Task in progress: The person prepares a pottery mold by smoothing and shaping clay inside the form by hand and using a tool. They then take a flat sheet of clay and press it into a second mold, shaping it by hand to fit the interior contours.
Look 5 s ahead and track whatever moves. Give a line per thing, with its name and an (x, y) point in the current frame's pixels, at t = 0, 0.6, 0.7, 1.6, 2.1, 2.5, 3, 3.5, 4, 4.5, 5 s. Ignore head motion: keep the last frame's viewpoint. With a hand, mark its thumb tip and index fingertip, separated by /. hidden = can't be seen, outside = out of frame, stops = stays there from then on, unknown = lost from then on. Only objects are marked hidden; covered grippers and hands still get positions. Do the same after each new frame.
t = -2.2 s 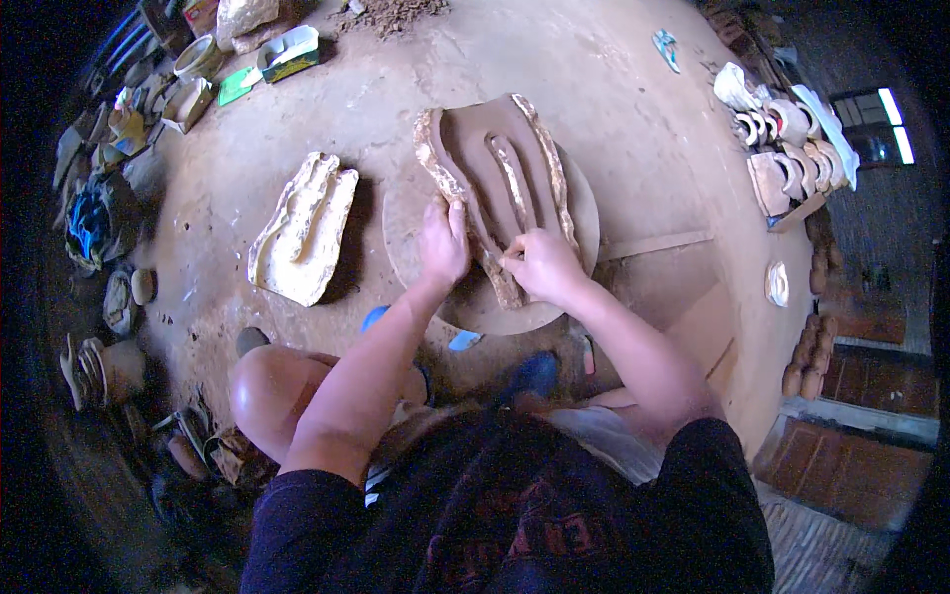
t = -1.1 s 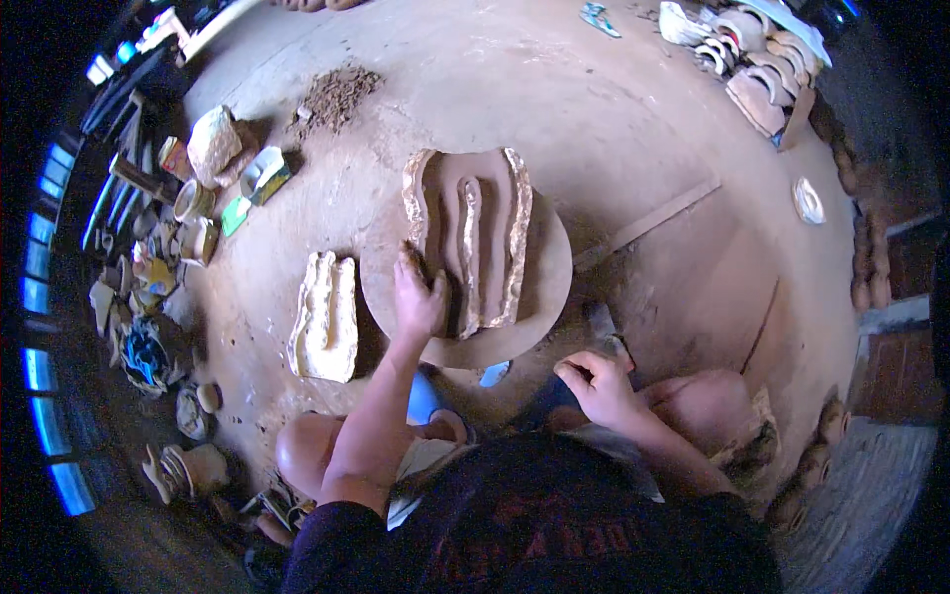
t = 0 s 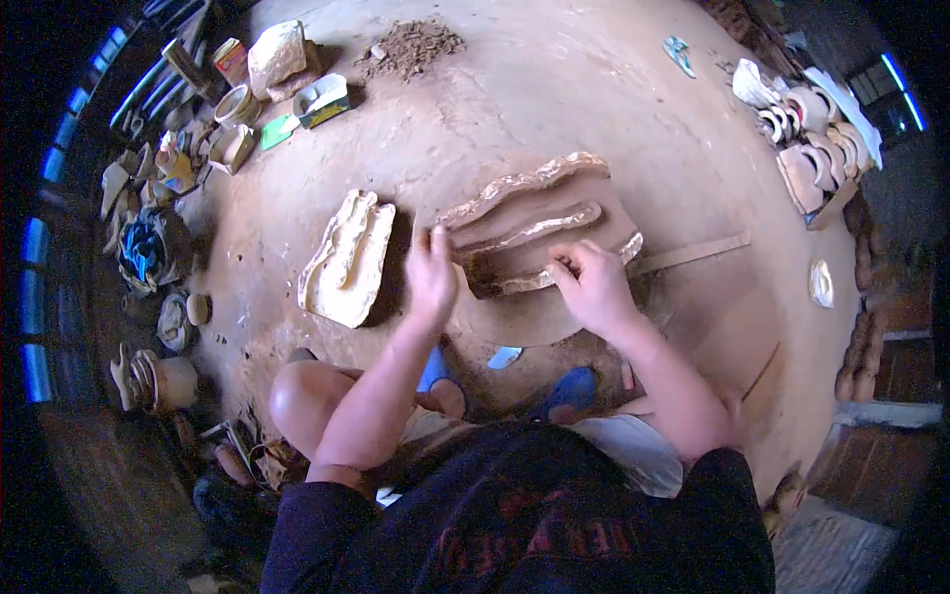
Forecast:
clay-lined plaster mold: (537, 226) (524, 230) (527, 231) (535, 242) (534, 242) (537, 243) (533, 244) (534, 245) (541, 254) (541, 254) (535, 260)
left hand: (449, 233)/(456, 243) (435, 260)/(438, 234) (435, 260)/(438, 233) (437, 237)/(444, 208) (438, 231)/(447, 203) (436, 227)/(446, 198) (435, 227)/(447, 202) (433, 221)/(447, 195) (543, 245)/(540, 228) (543, 314)/(538, 318) (491, 322)/(485, 319)
right hand: (551, 265)/(556, 261) (558, 248)/(557, 238) (559, 244)/(558, 234) (457, 213)/(461, 206) (488, 217)/(490, 211) (498, 220)/(500, 213) (540, 227)/(547, 220) (597, 254)/(602, 249) (624, 334)/(627, 319) (601, 368)/(607, 354) (549, 350)/(541, 334)

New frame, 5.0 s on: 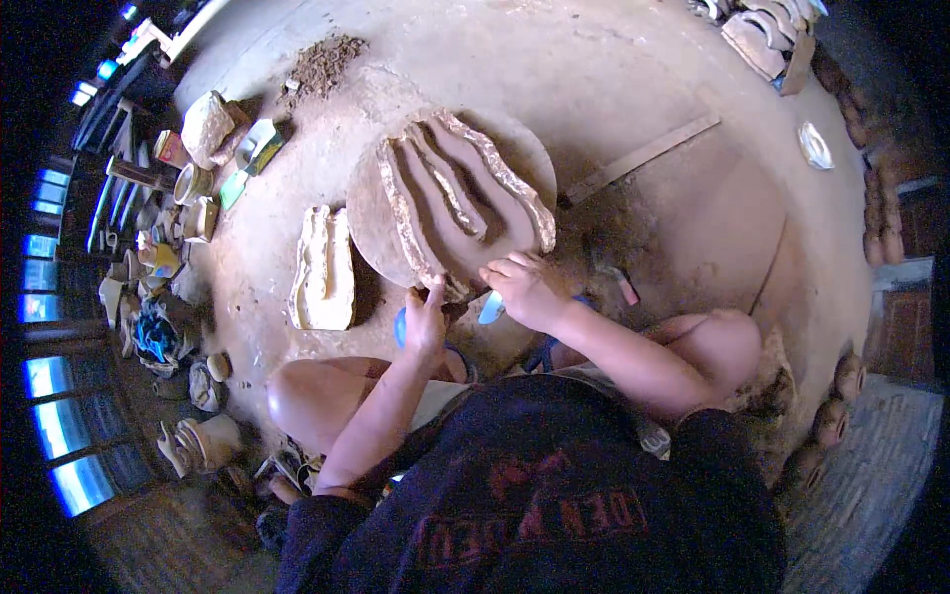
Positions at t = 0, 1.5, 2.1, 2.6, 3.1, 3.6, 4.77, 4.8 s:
clay-lined plaster mold: (463, 203) (466, 199) (471, 195) (473, 198) (473, 198) (470, 203) (482, 171) (459, 180)
left hand: (438, 276)/(438, 277) (481, 275)/(482, 269) (490, 267)/(498, 272) (477, 278)/(484, 284) (463, 274)/(487, 300) (411, 268)/(415, 273) (461, 157)/(462, 168) (448, 160)/(452, 169)
right hand: (499, 284)/(487, 271) (544, 274)/(533, 243) (554, 258)/(560, 249) (521, 326)/(525, 309) (674, 237)/(678, 227) (747, 228)/(739, 233) (578, 154)/(560, 172) (575, 154)/(556, 171)

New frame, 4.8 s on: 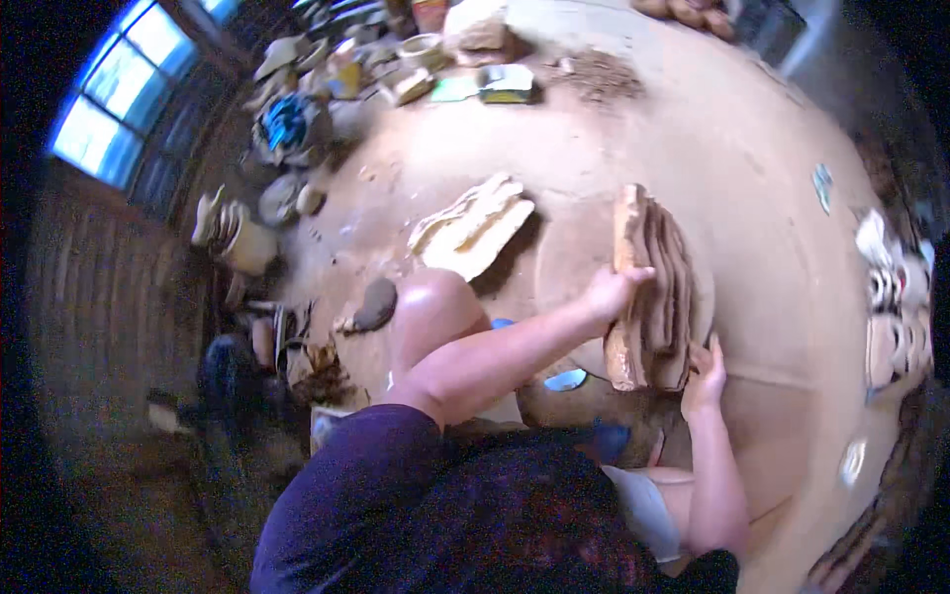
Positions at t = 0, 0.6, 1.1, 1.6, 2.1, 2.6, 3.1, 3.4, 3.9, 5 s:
clay-lined plaster mold: (649, 290) (421, 167) (480, 243) (586, 303) (618, 331) (601, 332) (547, 292) (503, 254) (283, 247) (360, 285)
dark gray rounded stone: (377, 301) (377, 301) (377, 301) (377, 301) (370, 306) (374, 405) stops
left hand: (658, 272)/(647, 274) (391, 152)/(405, 143) (437, 220)/(473, 217) (530, 196)/(567, 224) (382, 320)/(370, 306) (375, 349)/(373, 352) (502, 211)/(536, 235) (420, 196)/(461, 204) (275, 221)/(288, 217) (355, 276)/(368, 282)
right hand: (723, 342)/(699, 338) (701, 323)/(699, 312) (691, 265)/(648, 236) (661, 333)/(639, 307) (660, 366)/(653, 341) (647, 376)/(651, 339) (615, 366)/(624, 307) (637, 260)/(615, 235) (729, 348)/(719, 336) (787, 438)/(783, 436)

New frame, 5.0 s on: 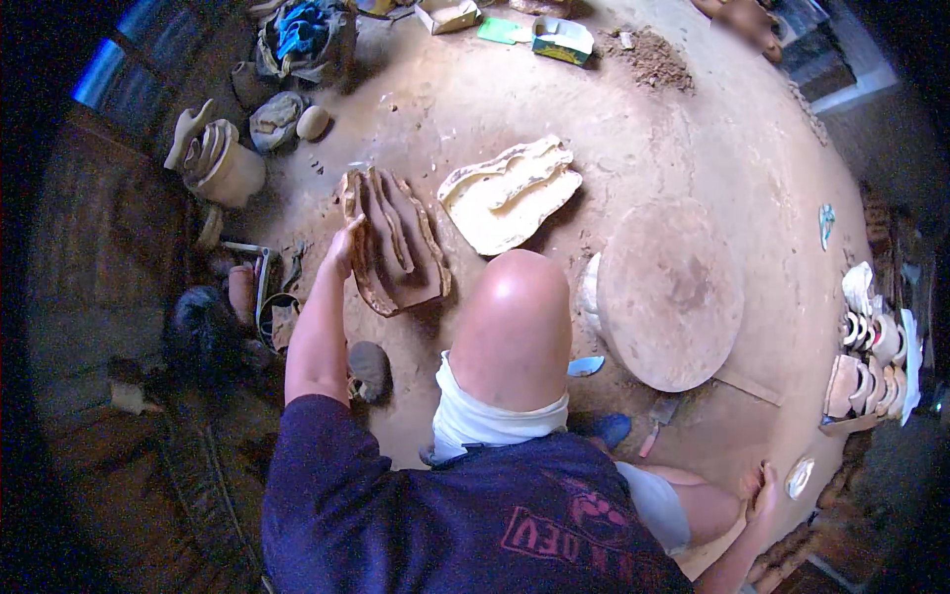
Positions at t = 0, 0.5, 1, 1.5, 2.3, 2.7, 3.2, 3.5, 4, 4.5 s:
empty white plaster mold: (509, 195) (509, 195) (509, 195) (526, 180) (547, 207) (638, 193) (733, 336) (701, 326) (690, 312) (691, 318)
left hand: (364, 215)/(375, 224) (347, 218)/(365, 234) (381, 204)/(365, 216) (474, 190)/(463, 180) (477, 169)/(477, 157) (499, 145)/(513, 123) (665, 298)/(676, 282) (653, 305)/(658, 289) (638, 294)/(637, 272) (652, 336)/(650, 294)
right hand: (770, 466)/(764, 461) (751, 497)/(745, 498) (734, 514)/(722, 517) (702, 553)/(691, 559) (672, 541)/(664, 545) (722, 534)/(722, 536) (742, 361)/(728, 347) (710, 355)/(701, 347) (707, 342)/(701, 344) (717, 407)/(724, 401)

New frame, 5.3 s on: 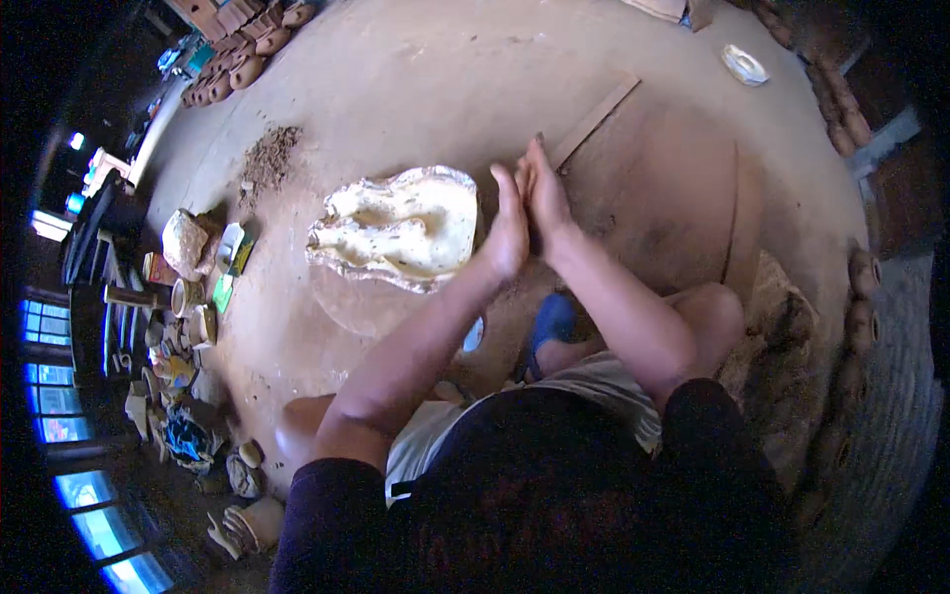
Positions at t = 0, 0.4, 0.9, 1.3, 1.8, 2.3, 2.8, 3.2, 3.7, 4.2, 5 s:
empty white plaster mold: (398, 227) (398, 227) (398, 227) (398, 227) (409, 212) (404, 218) (400, 216) (395, 213) (390, 218) stops
round pottery turntable: (389, 255) (389, 255) (389, 255) (389, 255) (389, 255) (413, 244) (404, 238) (398, 233) (394, 238) stops
light blue scraper: (473, 334) (473, 334) (473, 334) (473, 334) (480, 324) (545, 234) (448, 194) (447, 214) (446, 245) (477, 244) (513, 294)
left hand: (496, 166)/(532, 166) (511, 167)/(544, 178) (544, 135)/(579, 143) (446, 136)/(489, 138) (320, 247)/(329, 248) (336, 266)/(323, 265) (362, 273)/(356, 278) (371, 276)/(365, 287) (380, 280)/(373, 298) (408, 275)/(406, 286) (381, 260)/(378, 274)
right hand: (540, 145)/(514, 154) (554, 167)/(528, 178) (581, 198)/(572, 183) (514, 227)/(527, 192) (475, 318)/(488, 310) (528, 232)/(530, 225) (433, 200)/(438, 187) (432, 224)/(432, 213) (435, 258)/(440, 245) (465, 246)/(472, 241) (503, 286)/(503, 285)

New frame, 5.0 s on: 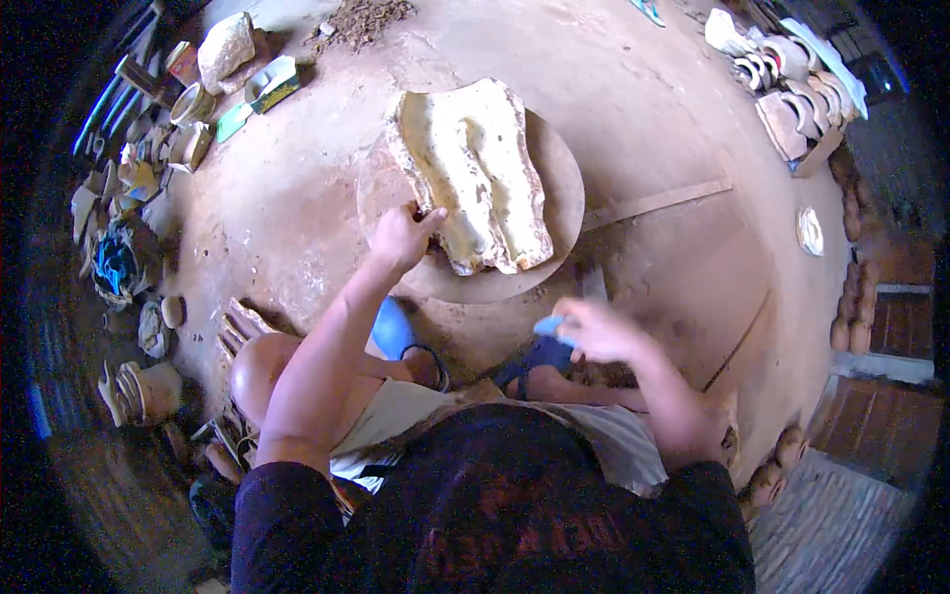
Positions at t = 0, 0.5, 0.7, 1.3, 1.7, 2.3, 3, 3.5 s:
light blue scraper: (551, 327) (489, 151) (475, 167) (463, 225) (502, 258) (517, 256) (500, 335) (432, 166)
left hand: (441, 212)/(421, 221) (434, 204)/(415, 207) (431, 205)/(417, 209) (431, 202)/(419, 205) (445, 211)/(430, 216) (461, 229)/(449, 231) (505, 302)/(499, 316) (434, 213)/(411, 198)
right hand: (558, 324)/(556, 320) (482, 159)/(496, 157) (470, 178)/(487, 170) (471, 236)/(480, 220) (512, 273)/(519, 263) (524, 260)/(535, 261) (505, 318)/(504, 319) (441, 171)/(450, 156)

